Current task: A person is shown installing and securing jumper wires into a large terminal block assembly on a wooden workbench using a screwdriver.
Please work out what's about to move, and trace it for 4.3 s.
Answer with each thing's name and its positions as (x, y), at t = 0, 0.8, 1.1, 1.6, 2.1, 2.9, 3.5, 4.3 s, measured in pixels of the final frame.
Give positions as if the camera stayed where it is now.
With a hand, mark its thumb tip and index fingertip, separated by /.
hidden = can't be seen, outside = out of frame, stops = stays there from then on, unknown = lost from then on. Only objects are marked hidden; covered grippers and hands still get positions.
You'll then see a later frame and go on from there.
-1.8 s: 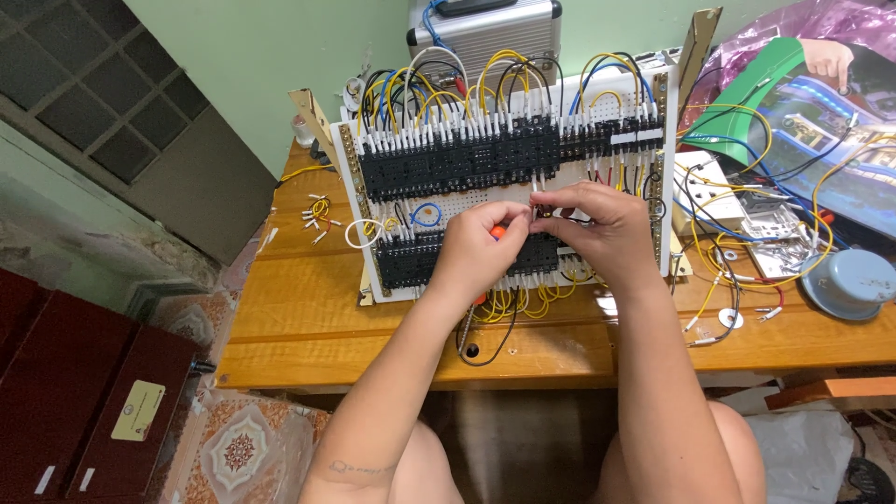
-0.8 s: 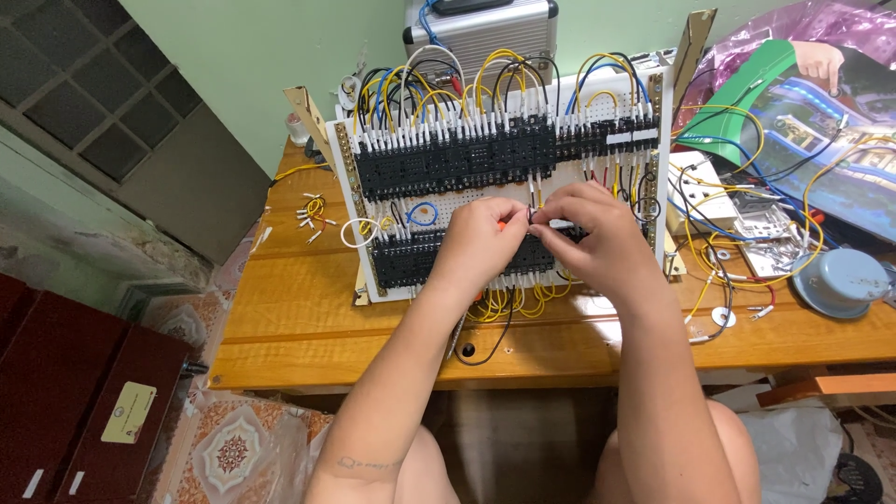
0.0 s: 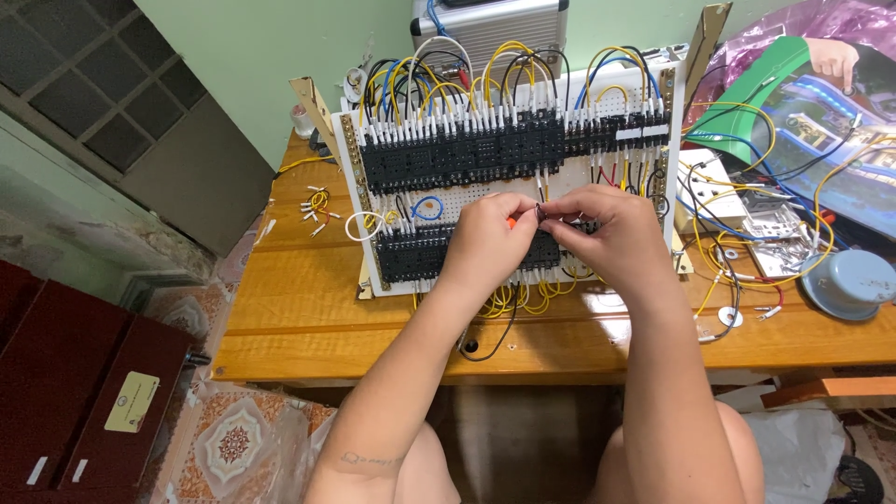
left hand: (530, 211)/(542, 212) (529, 216)/(541, 218) (531, 213)/(540, 213) (531, 217)/(540, 206) (534, 208)/(545, 198) (527, 200)/(534, 193) (536, 208)/(543, 202) (527, 213)/(540, 205)

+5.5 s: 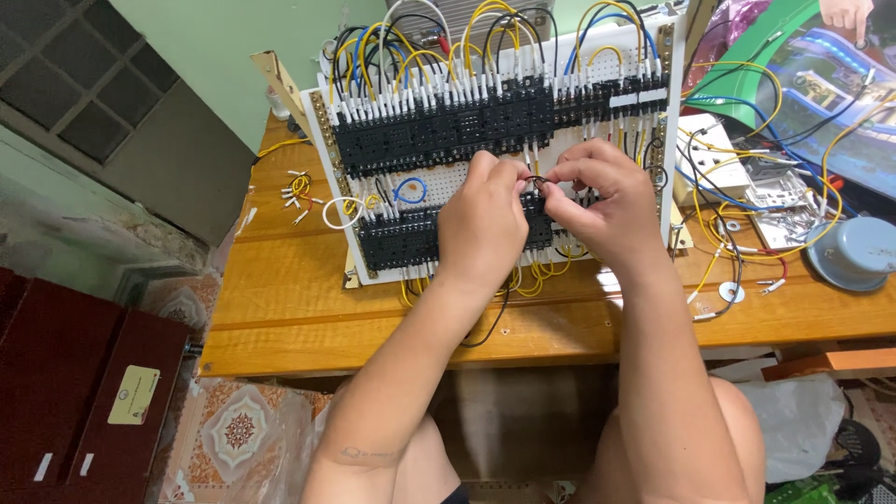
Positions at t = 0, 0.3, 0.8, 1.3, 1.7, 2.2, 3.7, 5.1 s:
left hand: (515, 180)/(523, 183) (518, 177)/(525, 183) (517, 182)/(522, 184) (515, 185)/(521, 181) (515, 185)/(521, 182) (515, 186)/(520, 184) (514, 179)/(519, 183) (466, 215)/(482, 130)
right hand: (543, 187)/(545, 181) (544, 198)/(538, 192) (537, 201)/(529, 195) (526, 198)/(530, 190) (529, 204)/(542, 173) (533, 192)/(540, 189) (535, 193)/(537, 186) (535, 200)/(535, 195)

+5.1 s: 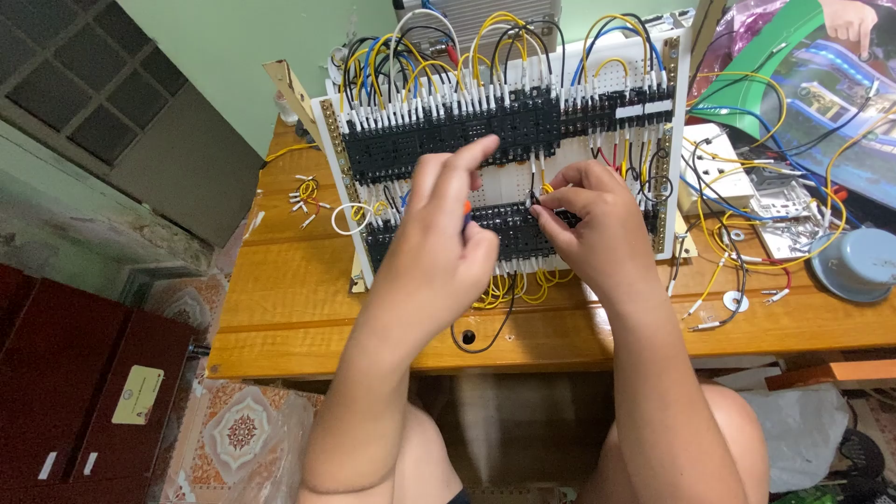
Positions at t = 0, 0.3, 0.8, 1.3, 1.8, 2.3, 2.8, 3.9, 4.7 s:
orange and blue screwdriver: (466, 210) (503, 234) (514, 232) (514, 244) (527, 257) (526, 259) (538, 256) (528, 260) (436, 239)
left hand: (471, 223)/(488, 140) (497, 236)/(489, 188) (517, 256)/(545, 258) (526, 274)/(549, 286) (553, 313)/(584, 335) (547, 314)/(579, 321) (559, 308)/(605, 305) (548, 328)/(582, 329) (436, 225)/(416, 205)
right hand: (539, 207)/(540, 202) (536, 209)/(539, 202) (542, 207)/(544, 204) (543, 205)/(538, 185) (546, 201)/(539, 190) (542, 204)/(537, 194) (540, 207)/(533, 193) (637, 155)/(638, 150) (526, 189)/(539, 194)

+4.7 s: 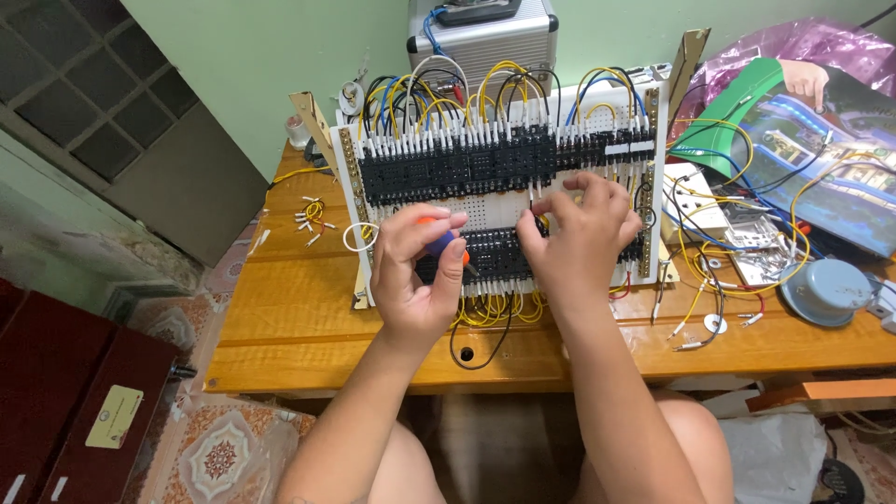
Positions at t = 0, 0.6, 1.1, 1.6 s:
orange and blue screwdriver: (455, 252) (492, 252) (455, 268) (335, 288)
left hand: (455, 240)/(439, 221) (457, 268)/(429, 247) (406, 245)/(379, 230) (258, 273)/(266, 272)
right hand: (529, 213)/(541, 219) (631, 203)/(647, 177) (715, 251)/(716, 230) (430, 242)/(427, 225)

